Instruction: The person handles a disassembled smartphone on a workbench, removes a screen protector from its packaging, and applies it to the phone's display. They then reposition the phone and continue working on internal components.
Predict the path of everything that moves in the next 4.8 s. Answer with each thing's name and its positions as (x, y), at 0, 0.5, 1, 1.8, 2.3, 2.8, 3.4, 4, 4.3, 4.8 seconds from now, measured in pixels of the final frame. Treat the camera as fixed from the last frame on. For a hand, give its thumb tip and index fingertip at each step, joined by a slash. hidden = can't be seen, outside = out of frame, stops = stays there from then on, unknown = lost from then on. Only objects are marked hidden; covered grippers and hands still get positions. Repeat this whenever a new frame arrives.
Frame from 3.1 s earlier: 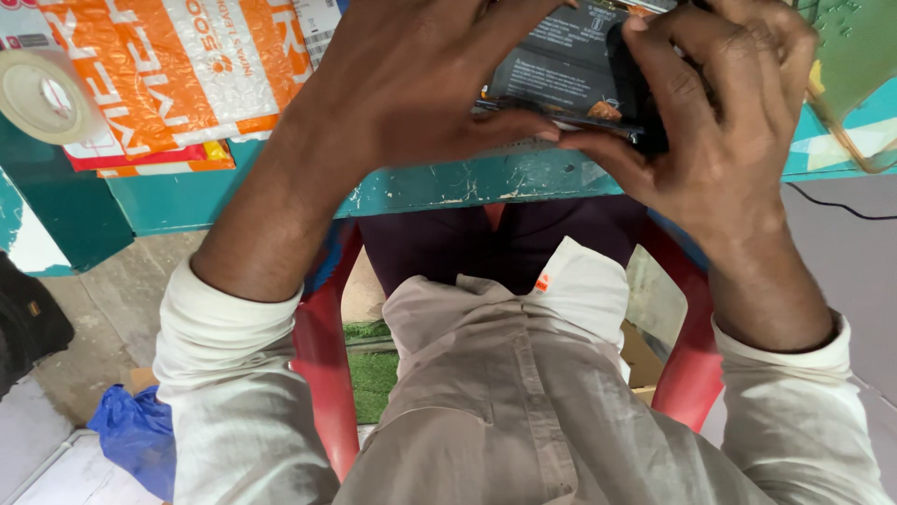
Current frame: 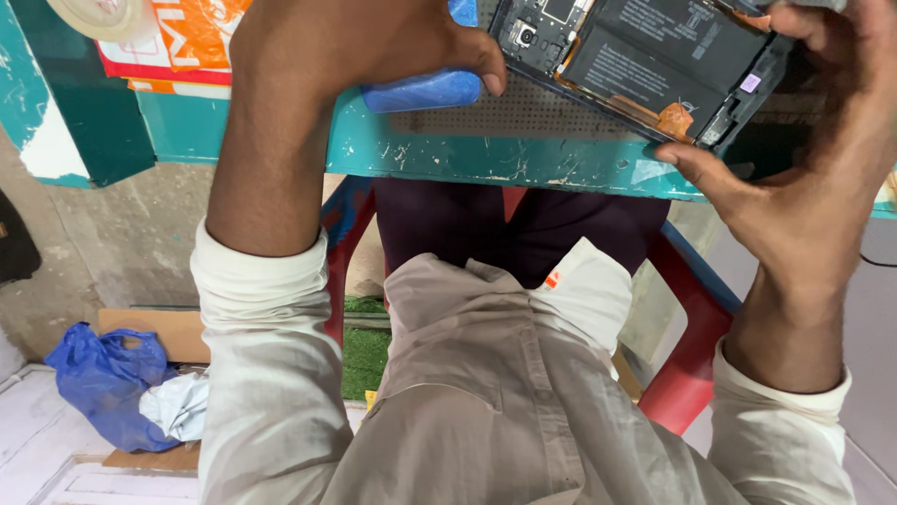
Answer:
disassembled blue smartphone: (639, 56) (638, 54) (641, 49) (640, 48) (637, 53) (666, 32) (667, 40) (642, 20) (651, 23) (657, 18)
right hand: (659, 154)/(840, 29) (654, 154)/(759, 45) (650, 160)/(731, 63) (647, 153)/(724, 66) (671, 141)/(730, 68) (717, 122)/(778, 64) (709, 113)/(764, 59) (731, 95)/(759, 51) (733, 89)/(757, 53) (796, 66)/(782, 43)

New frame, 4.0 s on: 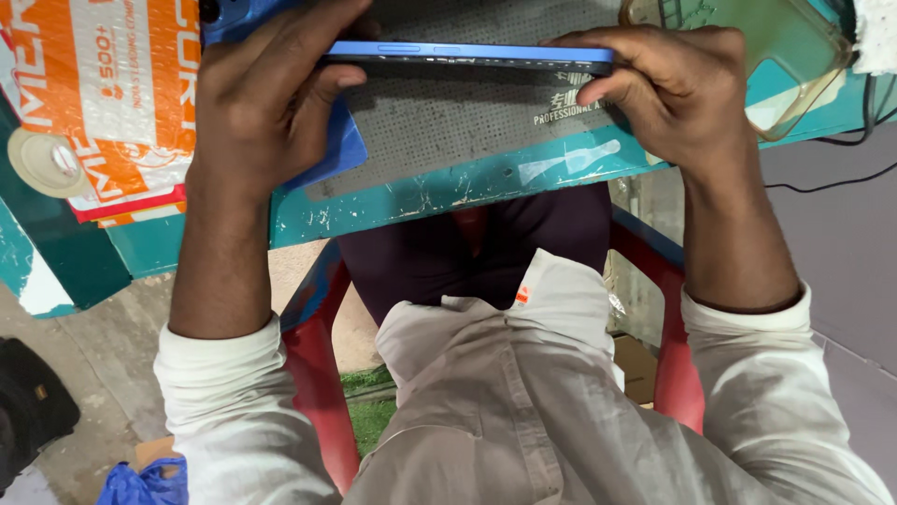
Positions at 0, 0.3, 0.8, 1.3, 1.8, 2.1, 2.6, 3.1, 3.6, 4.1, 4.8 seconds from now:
disassembled blue smartphone: (465, 56) (472, 56) (481, 51) (493, 72) (476, 107) (461, 115) (492, 247) (515, 298) (520, 237) (478, 273) (416, 102)
left hand: (367, 64)/outside (356, 53)/outside (343, 49)/(362, 28) (345, 58)/(359, 32) (323, 103)/(354, 25) (334, 112)/(356, 42) (433, 235)/(454, 180) (495, 292)/(509, 254) (490, 268)/(488, 215) (428, 323)/(440, 260) (335, 90)/(362, 54)
right hand: (576, 87)/(582, 48) (574, 82)/(580, 50) (612, 50)/(594, 37) (617, 68)/(601, 59) (574, 167)/(558, 170) (565, 180)/(550, 179) (617, 247)/(610, 211) (557, 260)/(548, 244) (608, 246)/(580, 178) (584, 293)/(545, 208) (502, 46)/outside

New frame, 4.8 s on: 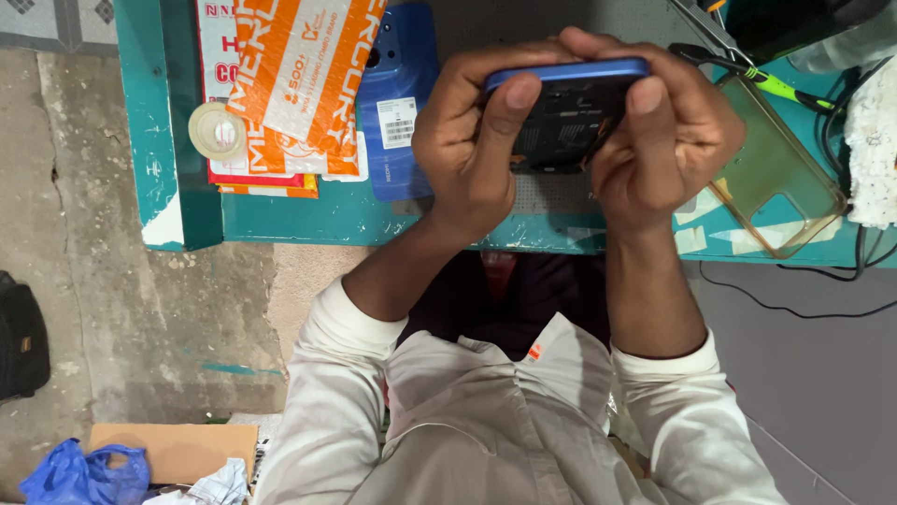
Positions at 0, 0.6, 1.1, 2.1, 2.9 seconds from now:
disassembled blue smartphone: (568, 115) (533, 119) (545, 141) (582, 174) (579, 157)
left hand: (522, 92)/(537, 77) (473, 67)/(496, 50) (503, 135)/(512, 102) (544, 185)/(534, 155) (563, 171)/(564, 146)
right hand: (652, 88)/(611, 52) (591, 108)/(590, 81) (588, 137)/(597, 120) (598, 193)/(638, 165) (645, 161)/(659, 154)

